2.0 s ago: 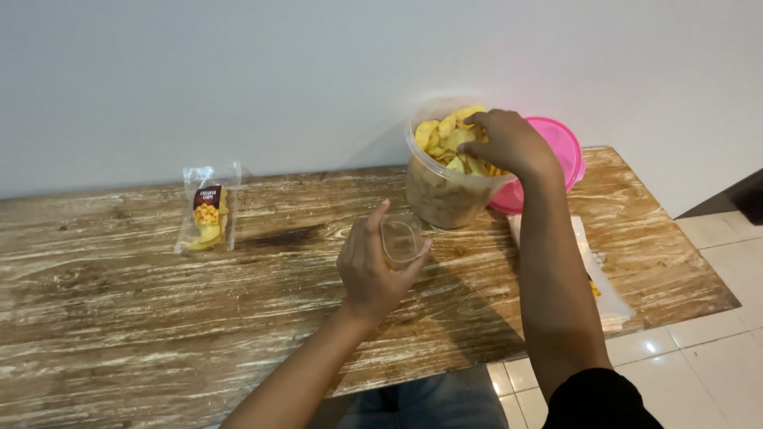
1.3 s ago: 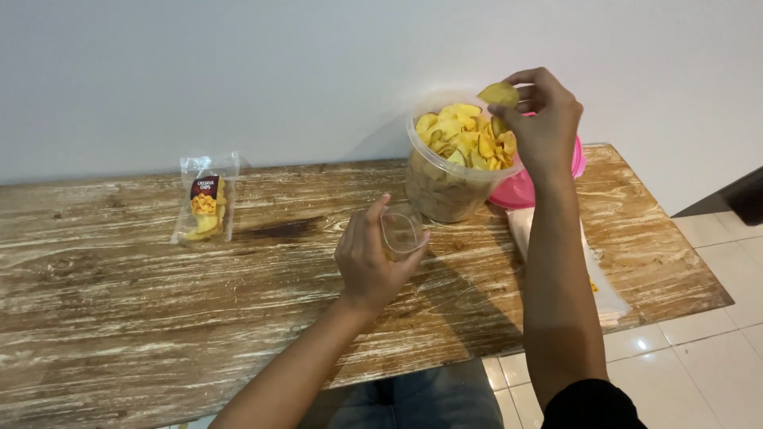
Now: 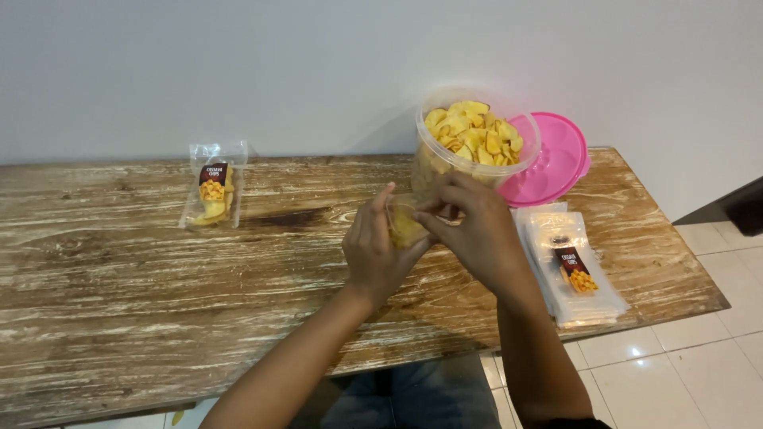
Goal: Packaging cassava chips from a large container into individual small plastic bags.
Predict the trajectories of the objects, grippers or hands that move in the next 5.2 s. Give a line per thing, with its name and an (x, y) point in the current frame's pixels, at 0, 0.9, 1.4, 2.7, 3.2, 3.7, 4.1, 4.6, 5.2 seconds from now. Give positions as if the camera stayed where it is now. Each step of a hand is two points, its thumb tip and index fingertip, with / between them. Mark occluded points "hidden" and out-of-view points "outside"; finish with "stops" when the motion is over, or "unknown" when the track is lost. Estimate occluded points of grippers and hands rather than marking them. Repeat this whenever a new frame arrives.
clear labeled cassava chips bag: (405, 223) (409, 243) (401, 245) (324, 230) (202, 191) (201, 181) (186, 193) stops
clear labeled cassava chips bag: (575, 268) (575, 268) (575, 268) (575, 268) (575, 268) (575, 268) (575, 268) (550, 259) (556, 254)
left hand: (438, 229)/(393, 186) (401, 205)/(397, 202) (411, 211)/(403, 208) (323, 171)/(317, 167) (192, 186)/(183, 179) (198, 184)/(191, 173) (452, 259)/(456, 234) (539, 254)/(534, 211) (546, 240)/(547, 229)
right hand: (416, 217)/(420, 208) (409, 208)/(416, 197) (414, 211)/(419, 203) (349, 181)/(342, 183) (199, 152)/(210, 155) (243, 154)/(242, 143) (399, 165)/(394, 146) (555, 236)/(544, 208) (570, 237)/(570, 229)

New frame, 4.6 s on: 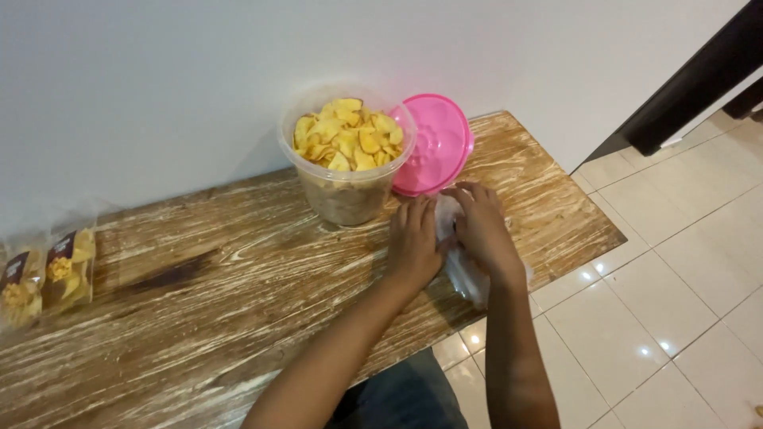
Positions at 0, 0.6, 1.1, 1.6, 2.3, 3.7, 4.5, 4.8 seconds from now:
clear labeled cassava chips bag: (459, 244) (462, 238) (469, 242) (245, 226) (229, 220) (247, 215) (275, 238) (279, 251)
left hand: (449, 241)/(434, 200) (450, 227)/(448, 216) (442, 214)/(439, 205) (255, 218)/(236, 242) (258, 230)/(268, 237) (320, 260)/(267, 216) (293, 251)/(257, 215) (311, 268)/(262, 240)
right hand: (459, 219)/(443, 194) (473, 218)/(469, 211) (483, 205)/(481, 196) (280, 212)/(279, 203) (268, 250)/(265, 226) (277, 239)/(285, 228) (303, 244)/(301, 214) (312, 249)/(308, 222)

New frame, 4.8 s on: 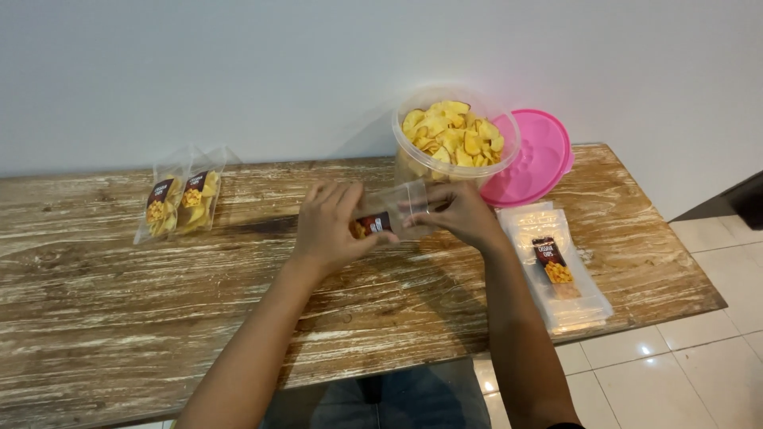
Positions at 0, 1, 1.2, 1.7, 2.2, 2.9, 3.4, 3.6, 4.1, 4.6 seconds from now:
clear labeled cassava chips bag: (376, 220) (381, 251) (377, 253) (372, 244) stops
pinch of yellow cassava chips: hidden hidden hidden (422, 118) (428, 119) (397, 126) (380, 191) (382, 198) hidden hidden
left hand: (400, 242)/(361, 208) (357, 209)/(415, 220) (348, 210)/(408, 224) (340, 202)/(394, 209) (338, 201)/(405, 212) (342, 207)/(403, 214) (348, 212)/(410, 198) (346, 211)/(404, 190) (340, 210)/(412, 201) (332, 207)/(404, 204)
right hand: (402, 226)/(403, 202) (430, 118)/(431, 101) (420, 142)/(420, 106) (420, 138)/(415, 112) (427, 127)/(423, 114) (412, 136)/(408, 108) (384, 183)/(370, 176) (391, 195)/(376, 184) (401, 176)/(383, 163) (448, 143)/(455, 122)

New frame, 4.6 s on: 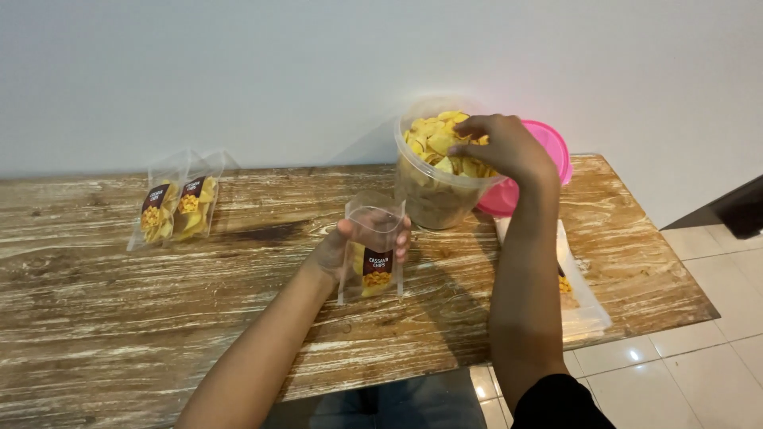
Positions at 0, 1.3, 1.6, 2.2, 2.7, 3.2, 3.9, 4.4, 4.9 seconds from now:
pinch of yellow cassava chips: hidden (453, 150) (458, 145) (464, 107) (380, 197) (390, 191) (375, 241) stops
right hand: (452, 155)/(458, 134) (458, 161)/(448, 148) (457, 160)/(454, 140) (458, 122)/(471, 104) (381, 200)/(377, 171) (396, 195)/(384, 173) (411, 166)/(400, 160) (479, 159)/(471, 137) (453, 165)/(454, 141)

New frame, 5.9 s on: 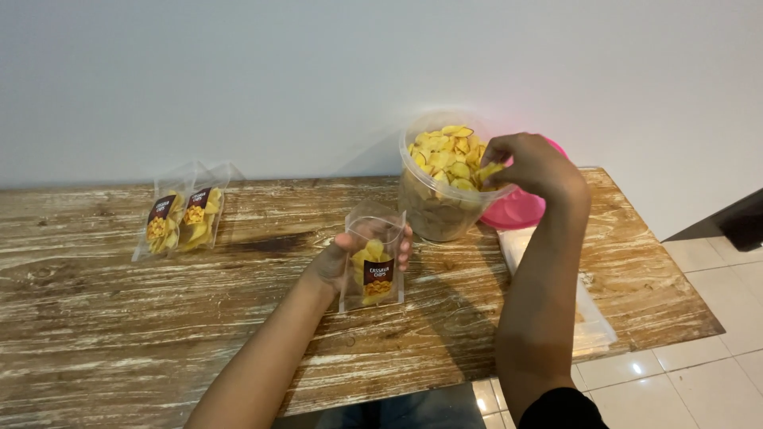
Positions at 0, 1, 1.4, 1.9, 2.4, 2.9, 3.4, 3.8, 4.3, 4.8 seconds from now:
pinch of yellow cassava chips: (489, 174) (488, 140) (448, 153) (388, 233) (382, 244) (382, 243) (381, 244) (381, 243) (381, 241) hidden
pinch of yellow cassava chips: hidden hidden hidden hidden hidden hidden hidden (464, 149) (469, 141) (385, 222)
left hand: (337, 237)/(405, 226) (340, 219)/(410, 217) (348, 236)/(416, 235) (346, 237)/(407, 226) (337, 236)/(415, 224) (336, 232)/(416, 224) (335, 231)/(413, 224) (333, 234)/(415, 227) (338, 236)/(412, 225) (344, 243)/(416, 223)
right hand: (489, 187)/(485, 166) (488, 144)/(482, 120) (453, 157)/(453, 140) (387, 223)/(378, 217) (466, 172)/(469, 158) (459, 183)/(455, 162) (454, 177)/(453, 158) (470, 177)/(459, 152) (479, 162)/(470, 126) (402, 228)/(380, 205)

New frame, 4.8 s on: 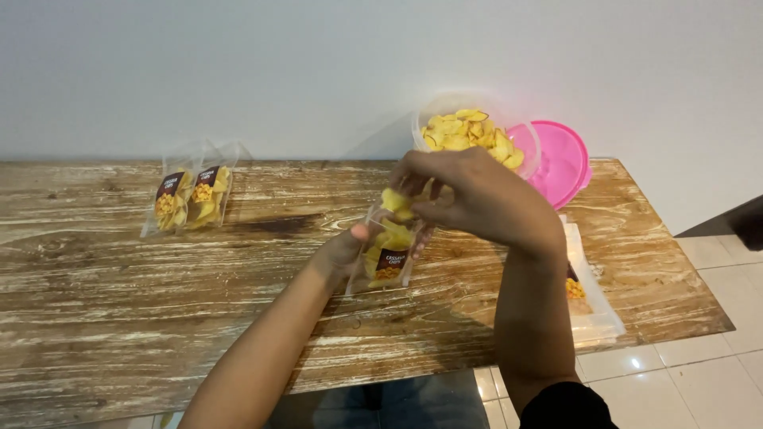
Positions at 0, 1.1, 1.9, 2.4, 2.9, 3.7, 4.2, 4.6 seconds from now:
clear labeled cassava chips bag: (389, 253) (387, 256) (394, 236) (398, 252) (395, 247) (382, 231) (383, 228) (382, 235)
left hand: (354, 225)/(427, 207) (356, 233)/(428, 208) (388, 192)/(400, 206) (385, 209)/(400, 229) (379, 205)/(397, 224) (376, 199)/(378, 201) (368, 191)/(369, 189) (376, 195)/(374, 190)
right hand: (414, 211)/(393, 186) (374, 210)/(409, 238) (395, 213)/(401, 191) (404, 224)/(399, 225) (413, 216)/(409, 212) (397, 194)/(398, 195) (398, 189)/(397, 189) (384, 198)/(389, 192)

